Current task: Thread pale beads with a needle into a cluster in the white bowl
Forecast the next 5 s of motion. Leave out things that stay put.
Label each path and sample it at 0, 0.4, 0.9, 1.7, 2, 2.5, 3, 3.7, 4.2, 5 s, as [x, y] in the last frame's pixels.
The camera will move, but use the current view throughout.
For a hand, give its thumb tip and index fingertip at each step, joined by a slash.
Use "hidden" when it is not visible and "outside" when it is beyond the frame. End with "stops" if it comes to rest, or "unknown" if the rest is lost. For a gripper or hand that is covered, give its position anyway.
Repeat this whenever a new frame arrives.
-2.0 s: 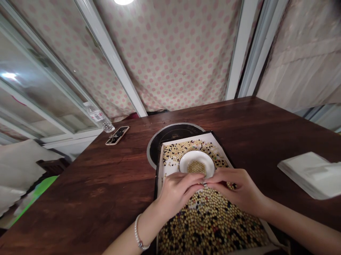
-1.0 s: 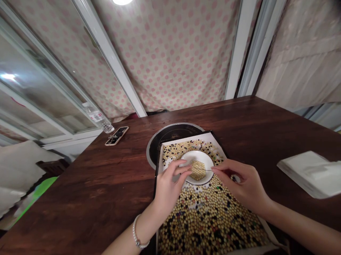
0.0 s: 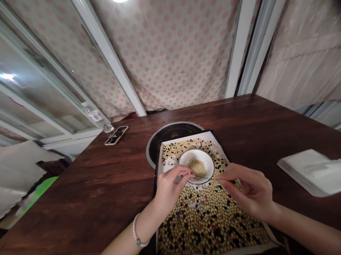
thin metal needle: [205, 178] [205, 178] [204, 180] [203, 185] [202, 185] [203, 186] [204, 187] [204, 186] stops
left hand: [193, 176]/[192, 175] [192, 175]/[191, 174] [194, 180]/[199, 178] [199, 188]/[204, 184] [198, 186]/[204, 188] [200, 185]/[204, 187] [201, 187]/[204, 189] [197, 184]/[201, 185] stops
right hand: [222, 184]/[218, 182] [222, 183]/[218, 183] [218, 186]/[215, 185] [210, 193]/[203, 193] [210, 195]/[205, 194] [209, 196]/[205, 197] [211, 200]/[205, 199] [213, 195]/[209, 194] [211, 193]/[207, 194] [211, 190]/[208, 193]

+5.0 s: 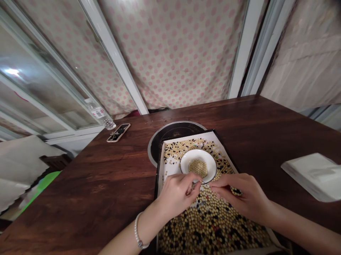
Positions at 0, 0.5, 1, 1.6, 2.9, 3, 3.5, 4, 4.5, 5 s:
thin metal needle: [206, 183] [204, 185] [205, 185] [205, 184] [204, 180] [204, 179] [209, 173] [210, 173] [210, 177] [211, 180]
left hand: [197, 183]/[201, 182] [196, 184]/[201, 182] [196, 184]/[201, 182] [196, 183]/[200, 182] [195, 181]/[200, 178] [192, 178]/[197, 174] [181, 166]/[185, 179] unknown
right hand: [213, 190]/[210, 192] [214, 191]/[211, 195] [215, 192]/[211, 195] [214, 190]/[210, 191] [214, 186]/[210, 186] [215, 185]/[211, 185] [226, 179]/[221, 177] [224, 178]/[222, 179] [223, 181]/[221, 181] [222, 182]/[219, 183]

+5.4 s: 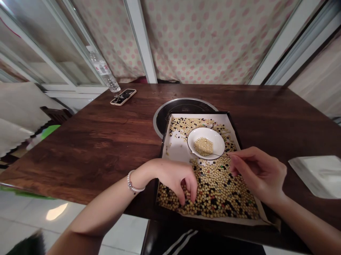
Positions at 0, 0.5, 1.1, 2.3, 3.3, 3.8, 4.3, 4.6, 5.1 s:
left hand: [186, 207]/[195, 208] [188, 196]/[195, 200] [186, 195]/[191, 198] [196, 192]/[201, 190] [203, 154]/[208, 151] [202, 147]/[207, 146] [203, 151]/[204, 148] [204, 153]/[205, 149] [204, 154]/[204, 151]
right hand: [231, 161]/[229, 159] [232, 162]/[230, 159] [232, 161]/[229, 159] [233, 161]/[230, 159] [231, 169]/[227, 161] [234, 171]/[236, 163] [234, 171]/[237, 164] [233, 171]/[234, 163] [225, 169]/[223, 164]

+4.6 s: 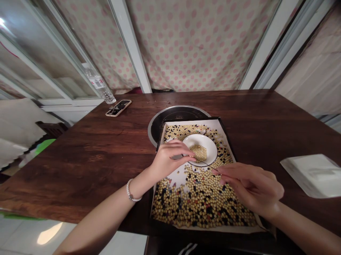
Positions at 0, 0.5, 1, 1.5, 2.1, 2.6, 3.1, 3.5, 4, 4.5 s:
thin metal needle: [209, 166] [204, 164] [202, 168] [203, 167] [202, 166] [201, 167] [202, 166] [201, 166] [205, 163] [204, 166]
left hand: [196, 161]/[197, 157] [197, 163]/[197, 159] [198, 168]/[200, 165] [199, 168]/[201, 165] [198, 167]/[201, 164] [198, 168]/[198, 165] [199, 169]/[197, 166] [198, 166]/[198, 163] [198, 168]/[198, 164] [199, 170]/[199, 165]
right hand: [224, 178]/[221, 171] [217, 177]/[213, 173] [210, 175]/[205, 173] [212, 174]/[207, 173] [213, 172]/[208, 171] [209, 173]/[205, 172] [209, 169]/[205, 169] [213, 172]/[209, 173] [216, 170]/[214, 170] [214, 173]/[211, 173]

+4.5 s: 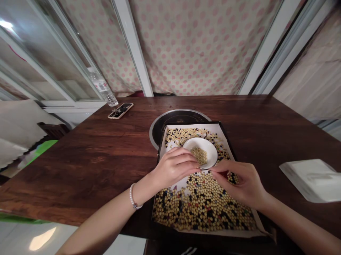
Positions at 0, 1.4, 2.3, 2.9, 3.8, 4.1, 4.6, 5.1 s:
thin metal needle: [206, 169] [206, 170] [206, 170] [208, 171] [211, 174] [205, 170] [204, 160] [202, 158]
left hand: [200, 173]/[201, 168] [200, 173]/[199, 170] [201, 173]/[201, 170] [201, 171]/[203, 169] [203, 174]/[204, 173] [202, 171]/[203, 169] [196, 160]/[200, 157] [192, 153]/[194, 151]
right hand: [215, 176]/[212, 176] [213, 174]/[211, 176] [215, 179]/[213, 182] [219, 180]/[216, 178] [222, 180]/[219, 178] [216, 178]/[211, 178] [217, 170]/[211, 166] [218, 168]/[212, 167]

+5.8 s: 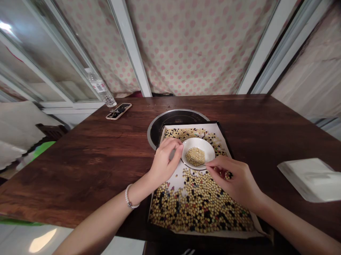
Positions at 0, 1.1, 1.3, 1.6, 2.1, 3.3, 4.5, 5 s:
thin metal needle: [200, 164] [200, 161] [203, 160] [205, 161] [205, 162] [202, 168] [200, 174] [201, 175]
left hand: [182, 147]/[183, 154] [188, 153]/[189, 152] [190, 156]/[190, 155] [191, 158]/[190, 156] [191, 158]/[191, 156] [196, 170]/[198, 166] [196, 177]/[201, 179] [201, 180]/[200, 175]
right hand: [212, 169]/[208, 170] [213, 168]/[210, 169] [217, 169]/[216, 167] [220, 170]/[218, 167] [219, 171]/[217, 168] [212, 175]/[207, 174] [209, 180]/[204, 181] [209, 181]/[205, 182]

